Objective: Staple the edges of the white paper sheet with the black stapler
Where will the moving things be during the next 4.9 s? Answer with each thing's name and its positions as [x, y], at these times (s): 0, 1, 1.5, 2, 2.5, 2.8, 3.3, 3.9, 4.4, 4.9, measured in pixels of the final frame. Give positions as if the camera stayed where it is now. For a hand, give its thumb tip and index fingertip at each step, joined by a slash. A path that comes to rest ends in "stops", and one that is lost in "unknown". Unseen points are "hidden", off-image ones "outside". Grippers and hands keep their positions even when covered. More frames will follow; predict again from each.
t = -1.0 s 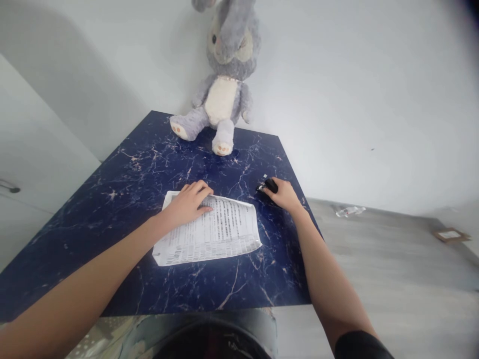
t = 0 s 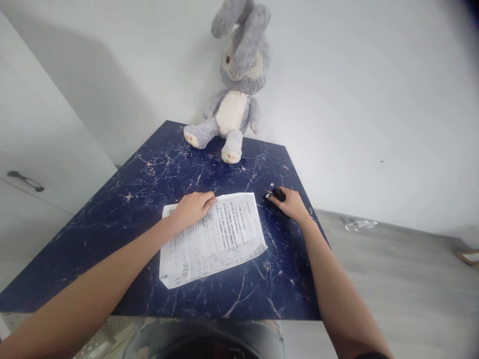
black stapler: [276, 194] [262, 211] [259, 211] [260, 212] [262, 213] [259, 210] [259, 212] [258, 210] stops
right hand: [271, 196]/[277, 199] [250, 208]/[256, 208] [249, 204]/[255, 206] [250, 208]/[254, 207] [255, 212]/[263, 213] [255, 215]/[261, 214] [256, 216]/[257, 214] [255, 214]/[255, 213] [250, 214]/[254, 213] [250, 214]/[253, 213]

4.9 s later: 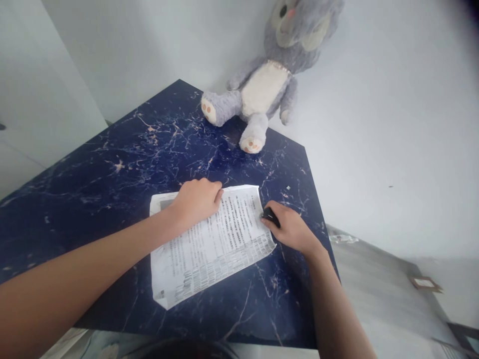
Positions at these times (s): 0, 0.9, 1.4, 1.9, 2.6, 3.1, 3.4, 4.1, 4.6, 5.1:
white printed paper sheet: [213, 242] [213, 242] [212, 241] [215, 232] [217, 230] [219, 226] [226, 215] stops
black stapler: [271, 217] [271, 217] [267, 216] [286, 207] [287, 207] [289, 206] [291, 207] [289, 197] [254, 209] [257, 215]
left hand: [220, 191]/[214, 197] [220, 191]/[215, 198] [221, 190]/[214, 196] [232, 201]/[231, 198] [237, 220]/[242, 209] [237, 228]/[244, 207] [234, 227]/[245, 216] [237, 237]/[247, 217] [238, 228]/[236, 204] [236, 227]/[240, 188]
right hand: [265, 219]/[268, 218] [265, 220]/[268, 219] [255, 220]/[263, 214] [281, 208]/[285, 207] [281, 208]/[283, 205] [283, 209]/[284, 205] [286, 212]/[287, 204] [286, 199]/[290, 198] [251, 217]/[250, 202] [272, 234]/[255, 204]

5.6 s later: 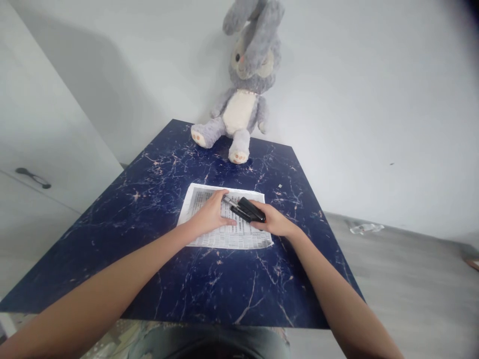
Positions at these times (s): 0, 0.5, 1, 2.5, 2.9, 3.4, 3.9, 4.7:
black stapler: [248, 210] [243, 202] [245, 201] [250, 224] [249, 224] [258, 221] stops
left hand: [237, 222]/[231, 191] [226, 194]/[230, 192] [223, 188]/[225, 192] [212, 186]/[215, 179] [214, 178]/[219, 176] [228, 184]/[229, 189] [239, 207]/[240, 204] [242, 216]/[243, 213]
right hand: [252, 224]/[241, 202] [248, 213]/[231, 206] [255, 208]/[237, 202] [252, 237]/[252, 229] [252, 234]/[255, 230] [258, 230]/[260, 226] stops

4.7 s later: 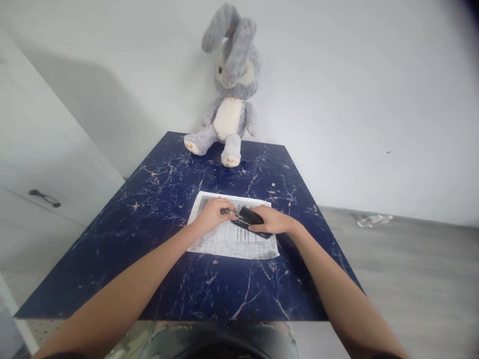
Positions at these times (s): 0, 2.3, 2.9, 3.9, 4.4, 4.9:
left hand: [236, 217]/[237, 214] outside outside outside outside outside/[79, 356]
right hand: [249, 228]/[253, 225] outside outside outside outside outside

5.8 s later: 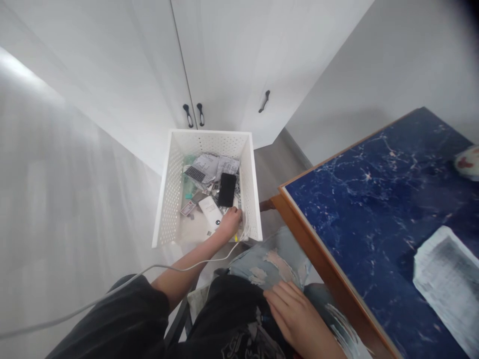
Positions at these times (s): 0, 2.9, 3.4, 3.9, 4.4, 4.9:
right hand: [275, 300]/[264, 301] outside outside outside outside outside

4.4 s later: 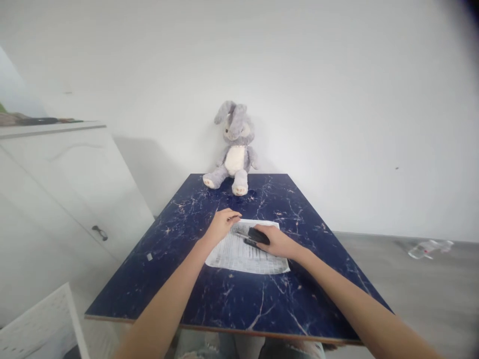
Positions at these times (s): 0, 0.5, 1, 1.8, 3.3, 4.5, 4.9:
white printed paper sheet: [246, 247] [246, 247] [246, 247] [246, 247] [234, 241] [228, 243] [229, 243]
black stapler: [257, 238] [258, 238] [258, 238] [260, 249] [287, 221] [274, 235] [276, 236]
left hand: [239, 218]/[242, 218] [245, 235]/[245, 234] [248, 237]/[246, 236] [248, 258]/[248, 242] [262, 263]/[268, 250] [261, 262]/[269, 264] [261, 267]/[269, 263]
right hand: [257, 243]/[252, 236] [257, 242]/[252, 232] [257, 242]/[252, 233] [260, 252]/[254, 244] [290, 224]/[285, 219] [272, 237]/[262, 231] [270, 238]/[262, 232]

